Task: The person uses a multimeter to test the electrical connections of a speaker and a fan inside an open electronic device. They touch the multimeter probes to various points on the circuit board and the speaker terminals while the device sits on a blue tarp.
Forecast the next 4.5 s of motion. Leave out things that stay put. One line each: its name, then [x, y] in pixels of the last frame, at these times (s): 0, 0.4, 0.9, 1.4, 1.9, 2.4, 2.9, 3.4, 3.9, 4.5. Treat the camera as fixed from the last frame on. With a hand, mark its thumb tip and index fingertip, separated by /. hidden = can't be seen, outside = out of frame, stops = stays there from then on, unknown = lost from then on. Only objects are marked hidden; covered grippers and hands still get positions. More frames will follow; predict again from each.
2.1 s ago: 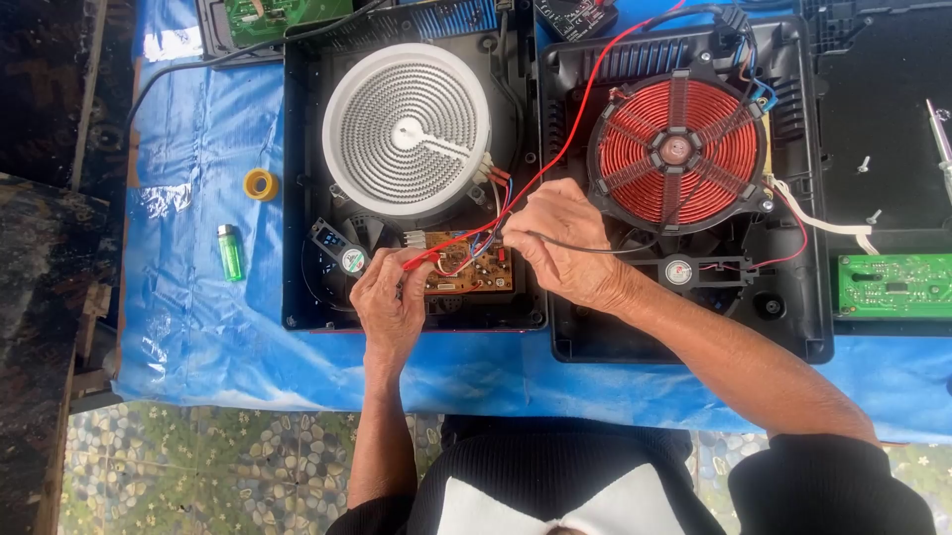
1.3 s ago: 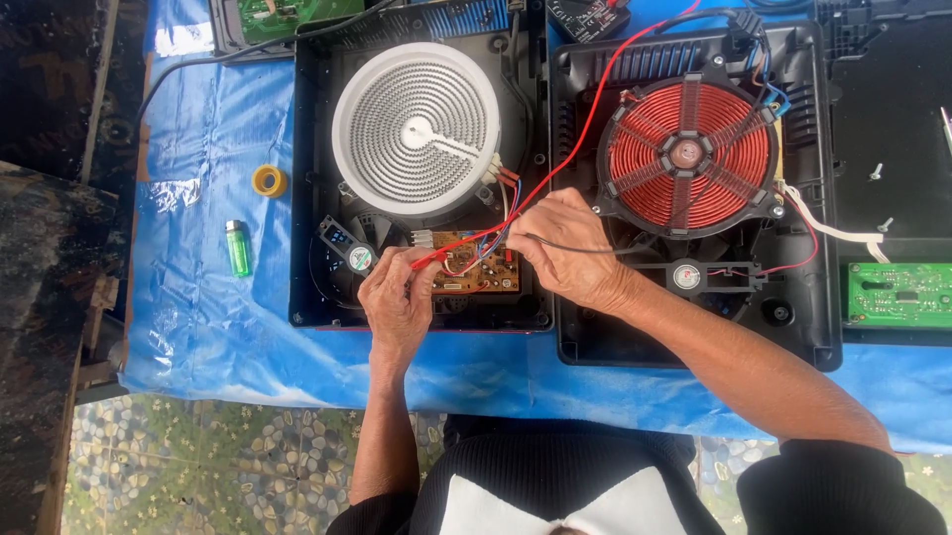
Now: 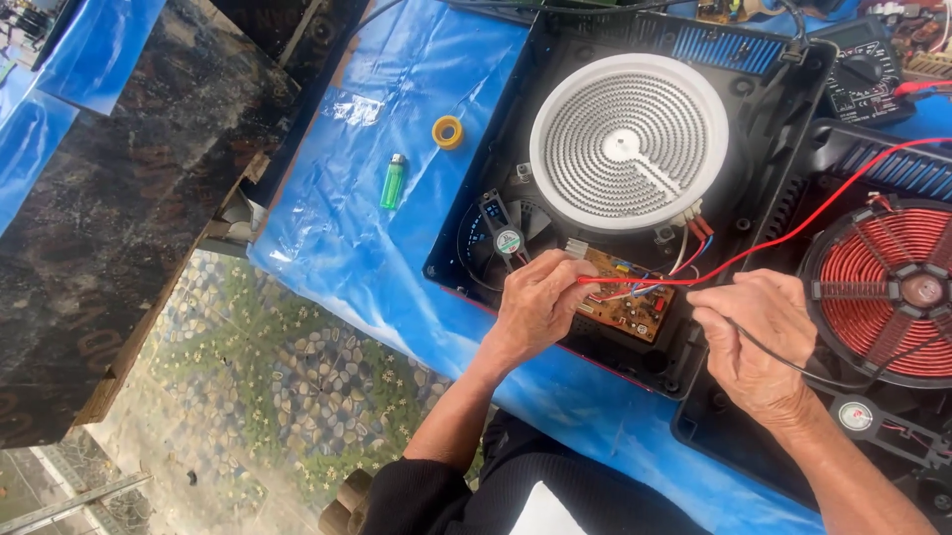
red multimeter probe: [588, 279] [587, 279] [588, 280] [573, 281] [585, 275] [585, 278] [579, 273] [586, 276] [571, 270] [603, 283]
black multimeter probe: [714, 309] [680, 322] [686, 311] [688, 307] [687, 310] [685, 308] [687, 315] [684, 311] [674, 314] [683, 314]
left hand: [594, 279]/[591, 274] [595, 278]/[592, 273] [594, 278]/[593, 275] [595, 278]/[597, 274] [599, 276]/[599, 274] [603, 278]/[600, 276] [594, 276]/[591, 276] [598, 277]/[593, 281] [588, 271]/[588, 274] [619, 286]/[623, 278]
right hand: [706, 306]/[696, 302] [657, 315]/[676, 333] [667, 314]/[671, 303] [677, 307]/[671, 301] [681, 309]/[679, 304] [674, 307]/[675, 301] [674, 311]/[674, 305] [673, 312]/[671, 304] [670, 318]/[662, 307] [671, 310]/[663, 298]

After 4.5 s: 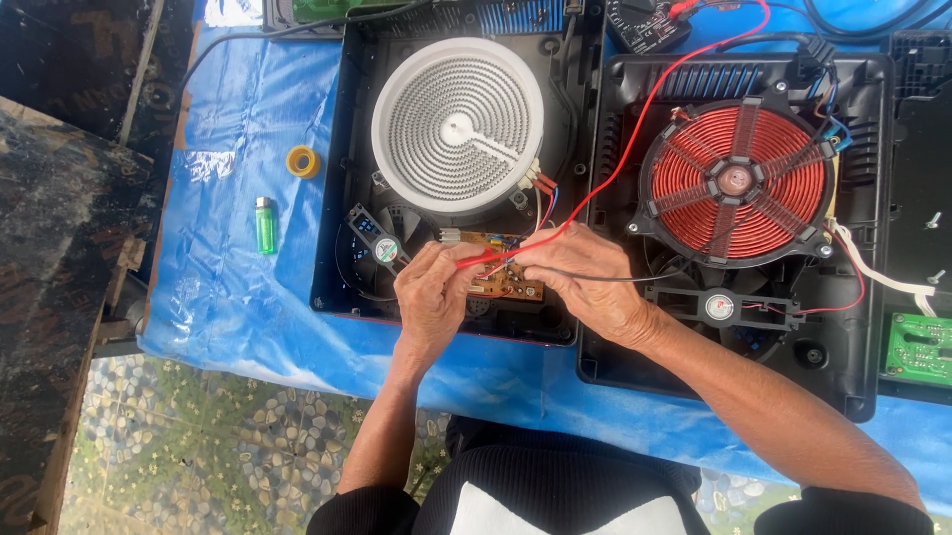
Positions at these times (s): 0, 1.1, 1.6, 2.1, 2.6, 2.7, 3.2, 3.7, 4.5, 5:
red multimeter probe: [467, 262] [484, 256] [487, 257] [452, 261] [451, 263] [451, 263] [455, 263] [452, 267] [446, 262] [439, 266]
black multimeter probe: [533, 267] [529, 267] [528, 268] [534, 271] [513, 293] [513, 293] [513, 284] [530, 276] [529, 274] [535, 269]
left hand: [482, 260]/[485, 251] [491, 254]/[496, 242] [491, 254]/[496, 244] [465, 258]/[465, 250] [465, 261]/[462, 256] [466, 258]/[462, 255] [468, 259]/[464, 256] [459, 264]/[458, 261] stops
right hand: [522, 267]/[510, 259] [519, 268]/[511, 255] [514, 271]/[512, 262] [520, 278]/[514, 268] [506, 294]/[497, 286] [505, 298]/[495, 284] [507, 290]/[496, 278] [523, 285]/[516, 271] [519, 277]/[519, 271] [526, 271]/[525, 268]

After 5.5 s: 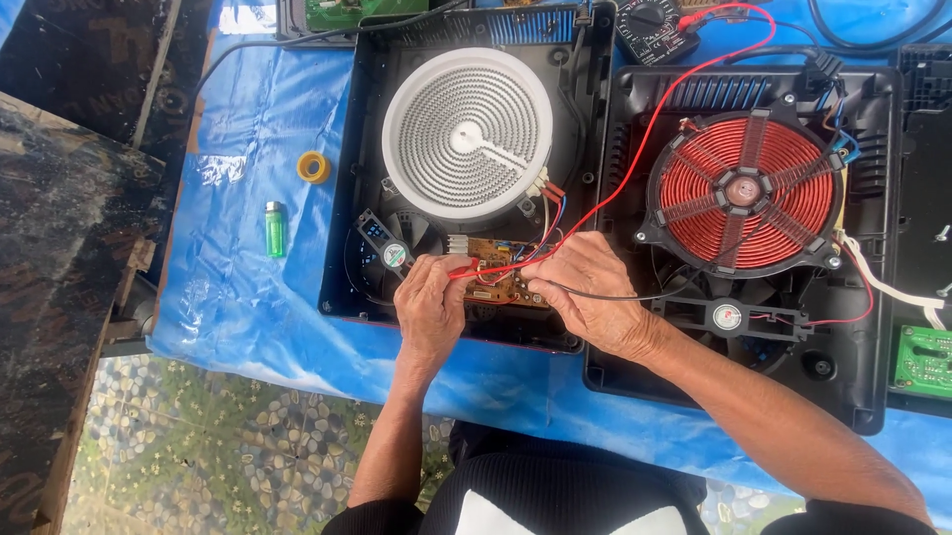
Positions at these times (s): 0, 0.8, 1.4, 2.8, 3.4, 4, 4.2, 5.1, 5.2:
black multimeter probe: [538, 279] [519, 300] [519, 301] [524, 288] [525, 286] [532, 282] [532, 283] [556, 273] [555, 274]
right hand: [526, 284]/[525, 276] [509, 299]/[494, 290] [508, 305]/[494, 289] [519, 291]/[509, 281] [519, 296]/[512, 279] [527, 291]/[519, 280] [525, 292]/[520, 279] [542, 276]/[547, 262] [544, 276]/[549, 263]

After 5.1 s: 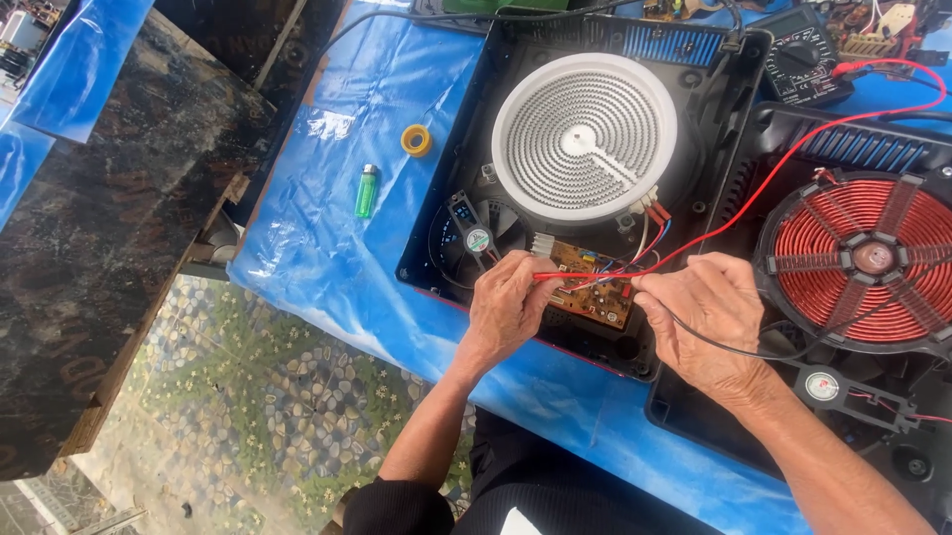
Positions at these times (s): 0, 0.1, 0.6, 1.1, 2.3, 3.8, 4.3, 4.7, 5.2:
black multimeter probe: [650, 296] [648, 297] [649, 290] [663, 292] [657, 294] [612, 305] [641, 302] [643, 298] [650, 292]
right hand: [635, 295]/[643, 282] [636, 296]/[644, 284] [637, 289]/[644, 280] [658, 290]/[648, 285] [641, 296]/[640, 291] [603, 314]/[594, 295] [631, 310]/[624, 298] [634, 301]/[630, 296] [635, 290]/[642, 287]

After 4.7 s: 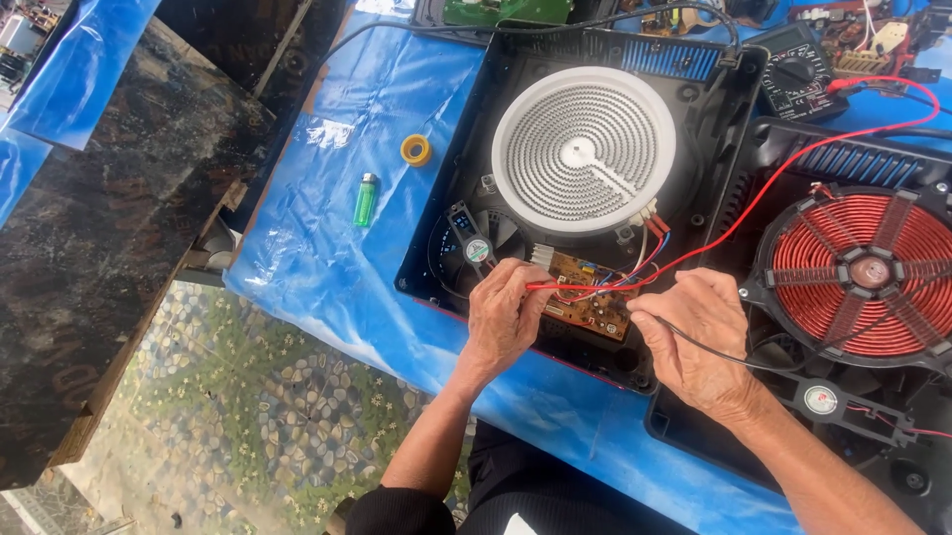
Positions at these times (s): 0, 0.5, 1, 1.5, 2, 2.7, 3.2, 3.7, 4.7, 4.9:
red multimeter probe: [538, 285] [539, 288] [541, 288] [523, 281] [554, 289] [556, 286] [566, 295] stops
black multimeter probe: [643, 311] [650, 304] [673, 294] [650, 306] [670, 304] [664, 298] [645, 296] [641, 310] [653, 304] [649, 304]
left hand: [555, 282]/[551, 284] [555, 284]/[550, 285] [555, 285]/[551, 285] [544, 280]/[544, 280] [578, 289]/[578, 287] [577, 290]/[575, 291] [585, 300]/[582, 298] stops
right hand: [633, 314]/[630, 308] [635, 302]/[642, 299] [653, 293]/[662, 285] [640, 308]/[637, 298] [657, 304]/[651, 296] [649, 298]/[645, 292] [623, 297]/[631, 291] [623, 314]/[632, 309] [634, 304]/[635, 306] [629, 305]/[631, 305]

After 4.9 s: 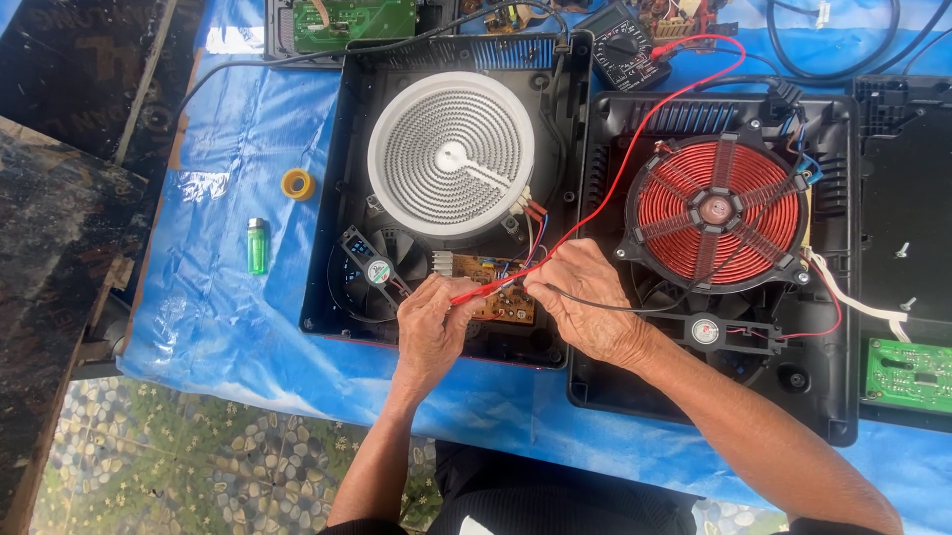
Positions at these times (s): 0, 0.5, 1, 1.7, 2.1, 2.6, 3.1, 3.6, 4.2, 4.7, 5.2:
red multimeter probe: [464, 297] [465, 298] [438, 290] [428, 285] [437, 289] [448, 291] [444, 291] [452, 293] [458, 285] stops
black multimeter probe: [543, 284] [546, 278] [547, 281] [545, 279] [546, 275] [546, 275] [546, 276] [547, 279] [578, 232] [573, 227] [577, 210]
left hand: [482, 295]/[482, 294] [482, 296]/[481, 293] [449, 285]/[451, 283] [442, 282]/[443, 280] [453, 283]/[456, 285] [462, 284]/[465, 286] [460, 286]/[459, 285] [466, 286]/[465, 289] stops
right hand: [525, 290]/[529, 289] [532, 280]/[534, 283] [531, 284]/[535, 288] [529, 284]/[535, 284] [530, 282]/[536, 282] [529, 280]/[538, 280] [528, 280]/[537, 280] [529, 281]/[538, 284] [566, 232]/[562, 225] [561, 228]/[557, 219] [561, 210]/[565, 209]

